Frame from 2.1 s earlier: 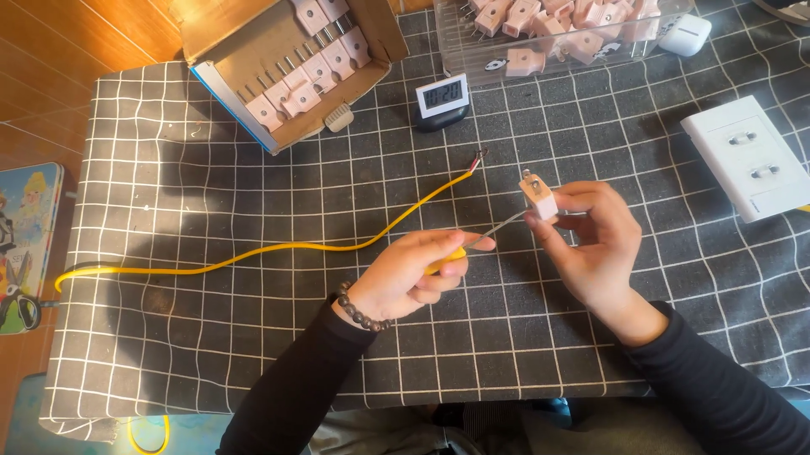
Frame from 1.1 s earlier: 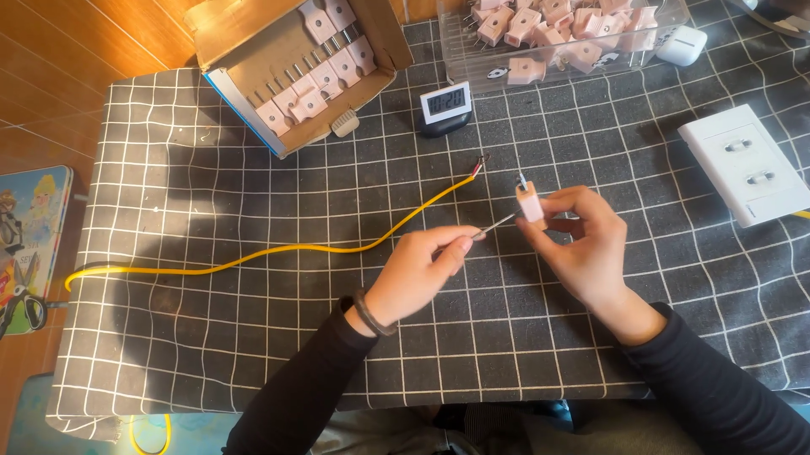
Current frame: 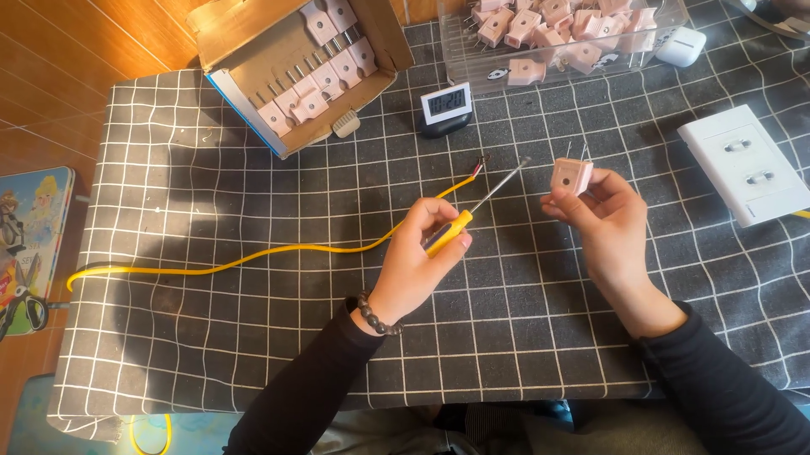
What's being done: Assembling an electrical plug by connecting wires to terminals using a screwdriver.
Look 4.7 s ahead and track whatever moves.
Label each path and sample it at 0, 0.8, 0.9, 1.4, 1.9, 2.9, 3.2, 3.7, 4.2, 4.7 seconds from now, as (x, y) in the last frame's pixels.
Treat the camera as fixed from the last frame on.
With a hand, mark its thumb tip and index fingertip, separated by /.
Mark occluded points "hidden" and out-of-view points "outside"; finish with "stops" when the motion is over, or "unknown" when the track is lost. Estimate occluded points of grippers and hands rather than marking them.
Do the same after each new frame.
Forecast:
yellow-handled screwdriver: (471, 212) (479, 228) (482, 231) (476, 230) (470, 218) (465, 219) (468, 215) (466, 219) (473, 235) (475, 237)
pink two-pin plug: (571, 177) (556, 182) (555, 182) (542, 190) (540, 183) (537, 186) (538, 185) (535, 187) (559, 179) (506, 260)
left hand: (467, 235)/(455, 211) (456, 235)/(469, 238) (457, 237)/(471, 242) (451, 228)/(463, 239) (459, 228)/(463, 206) (448, 223)/(452, 203) (456, 229)/(470, 219) (460, 230)/(461, 204) (463, 246)/(470, 228) (501, 279)/(502, 251)
right hand: (556, 191)/(566, 178) (540, 198)/(547, 183) (540, 197)/(545, 184) (534, 211)/(549, 190) (537, 206)/(547, 184) (534, 209)/(546, 186) (534, 209)/(547, 186) (533, 208)/(544, 186) (548, 200)/(560, 184) (501, 280)/(499, 257)

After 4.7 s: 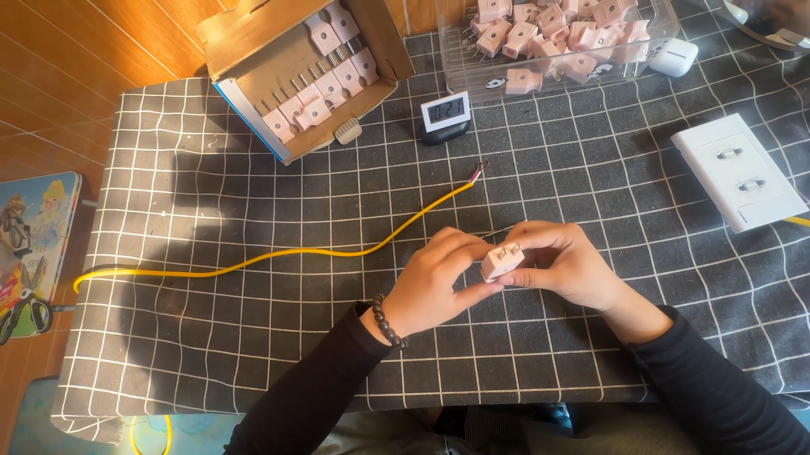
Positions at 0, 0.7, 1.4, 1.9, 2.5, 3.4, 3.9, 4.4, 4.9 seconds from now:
yellow-handled screwdriver: (472, 240) (475, 243) (475, 243) (475, 243) (475, 243) (469, 230) (466, 223) (476, 220) (475, 224)
pink two-pin plug: (501, 262) (339, 69) (317, 56) (306, 50) stops
pink plug front shell: hidden hidden hidden hidden hidden (502, 247) (557, 187) (547, 189) (543, 201)
left hand: (496, 281)/(497, 253) (323, 83)/(323, 66) (317, 62)/(321, 65) (428, 52)/(429, 68) (525, 51)/(518, 68) (471, 275)/(494, 238) (448, 236)/(465, 211) (465, 235)/(473, 208) (466, 240)/(471, 217)
right hand: (497, 282)/(494, 259) (496, 275)/(482, 260) (499, 275)/(486, 265) (503, 274)/(490, 265) (504, 277)/(494, 268) (502, 267)/(495, 241) (561, 190)/(546, 188) (570, 192)/(536, 181) (538, 216)/(526, 202)

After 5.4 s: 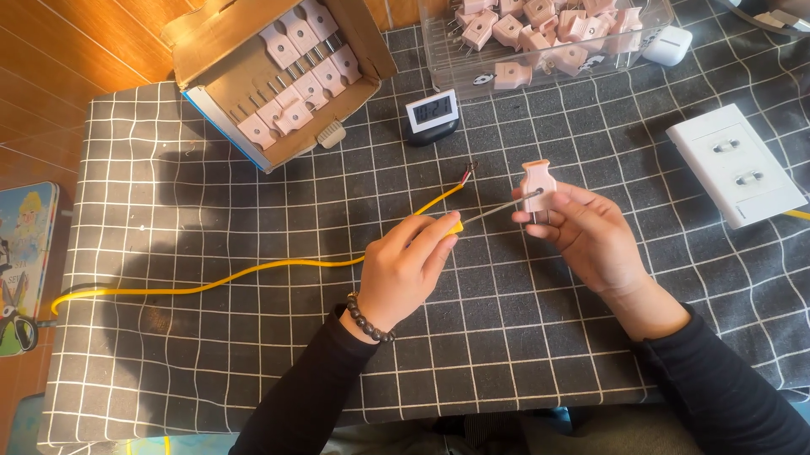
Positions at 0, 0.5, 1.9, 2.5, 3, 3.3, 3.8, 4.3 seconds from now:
pink plug front shell: (538, 187) (538, 184) (527, 197) stops
left hand: (452, 239)/(458, 218) (447, 239)/(454, 217) (420, 219)/(441, 216) (417, 216)/(436, 206) (438, 226)/(443, 211) (417, 217)/(437, 220) (426, 225)/(442, 225) (426, 222)/(441, 217)
right hand: (554, 198)/(528, 185) (565, 190)/(531, 177) (531, 220)/(539, 201) (527, 219)/(536, 200) stops

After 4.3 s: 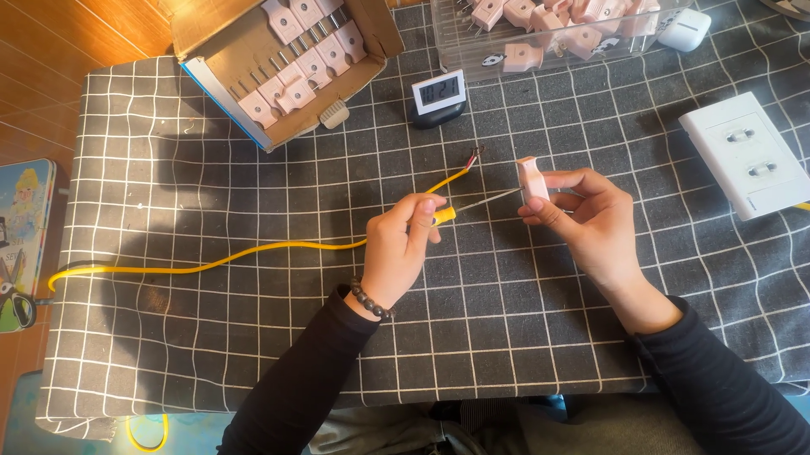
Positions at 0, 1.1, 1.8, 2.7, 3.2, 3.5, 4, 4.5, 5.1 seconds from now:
pink plug front shell: (530, 181) (535, 178) (537, 178) (538, 178) (539, 181) (536, 182) (542, 181) (561, 173) (556, 182)
pink plug back shell: (538, 179) (541, 176) (539, 177) (541, 178) (541, 178) (538, 179) (553, 183) (588, 199) (604, 194)
left hand: (430, 206)/(444, 202) (453, 215)/(451, 188) (443, 211)/(447, 191) (452, 215)/(452, 190) (454, 217)/(452, 194) (429, 202)/(443, 202) stops
right hand: (530, 202)/(539, 183) (534, 198)/(542, 181) (544, 191)/(542, 184) (538, 192)/(541, 180) (533, 195)/(536, 172) (531, 198)/(533, 172) (532, 199)/(542, 165) (545, 182)/(541, 179) (541, 185)/(533, 186)

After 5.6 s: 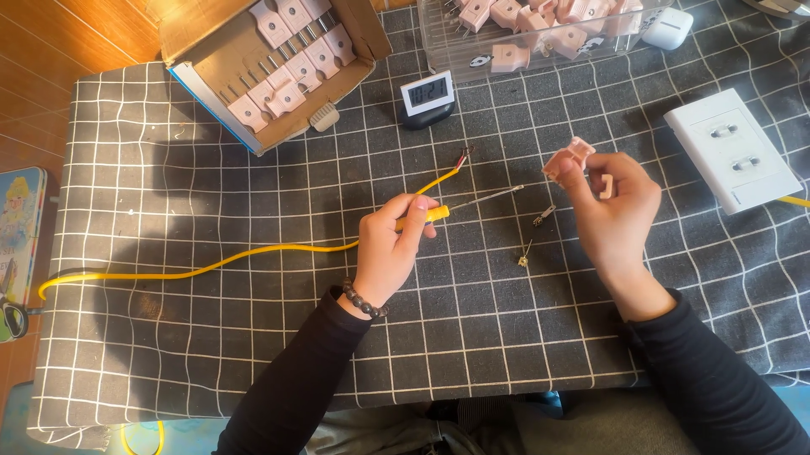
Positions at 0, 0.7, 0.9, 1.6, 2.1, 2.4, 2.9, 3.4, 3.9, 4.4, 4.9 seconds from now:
pink plug front shell: (568, 158) (557, 143) stops
pink plug back shell: (606, 186) (581, 160) (577, 157) (560, 160) (565, 117) stops
metal plug prong terminal: (544, 216) (544, 216) (544, 216) (544, 216) (532, 209) (525, 204) (510, 212) (506, 221) (546, 181) (544, 182) (536, 187)
left hand: (425, 204)/(437, 203) (425, 204)/(438, 205) (421, 203)/(436, 209) (425, 205)/(438, 206) (427, 206)/(439, 205) (426, 206)/(438, 205) (426, 205)/(438, 204) (425, 207)/(438, 206) (443, 217)/(445, 198) (447, 222)/(454, 204) (439, 215)/(450, 209)
right hand: (562, 160)/(577, 170) (590, 180)/(600, 139) (594, 162)/(592, 148) (563, 195)/(537, 191) (556, 204)/(540, 196) (539, 213)/(541, 207) (514, 218)/(515, 212) (503, 225)/(497, 218) (548, 182)/(539, 168) (548, 181)/(540, 178) (541, 185)/(535, 185)

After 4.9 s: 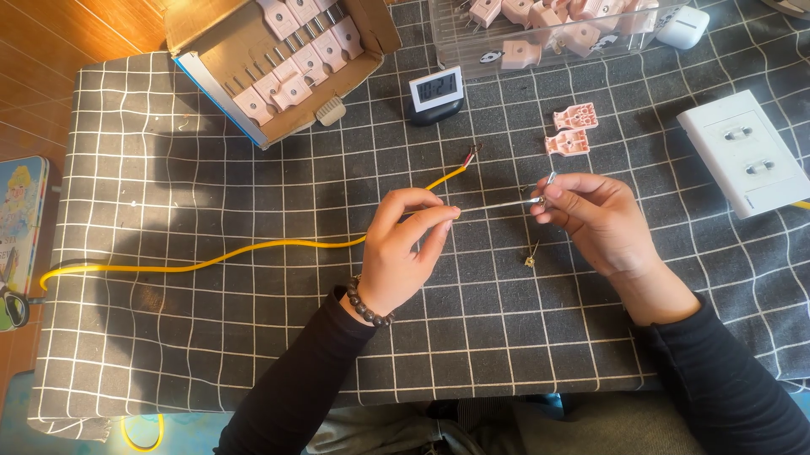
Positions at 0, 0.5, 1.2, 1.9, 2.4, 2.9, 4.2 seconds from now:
metal plug prong terminal: (545, 188) (545, 190) (541, 192) (544, 189) (541, 189) (540, 190) (525, 190)
left hand: (446, 215)/(458, 209) (456, 219)/(460, 195) (432, 210)/(448, 206) (448, 214)/(450, 189) (444, 213)/(450, 201) (457, 218)/(450, 191) (441, 206)/(437, 184)
right hand: (549, 186)/(543, 186) (545, 187)/(546, 187) (539, 190)/(540, 187) (545, 185)/(543, 182) (541, 186)/(539, 183) (540, 189)/(540, 184) (538, 259)/(517, 252)

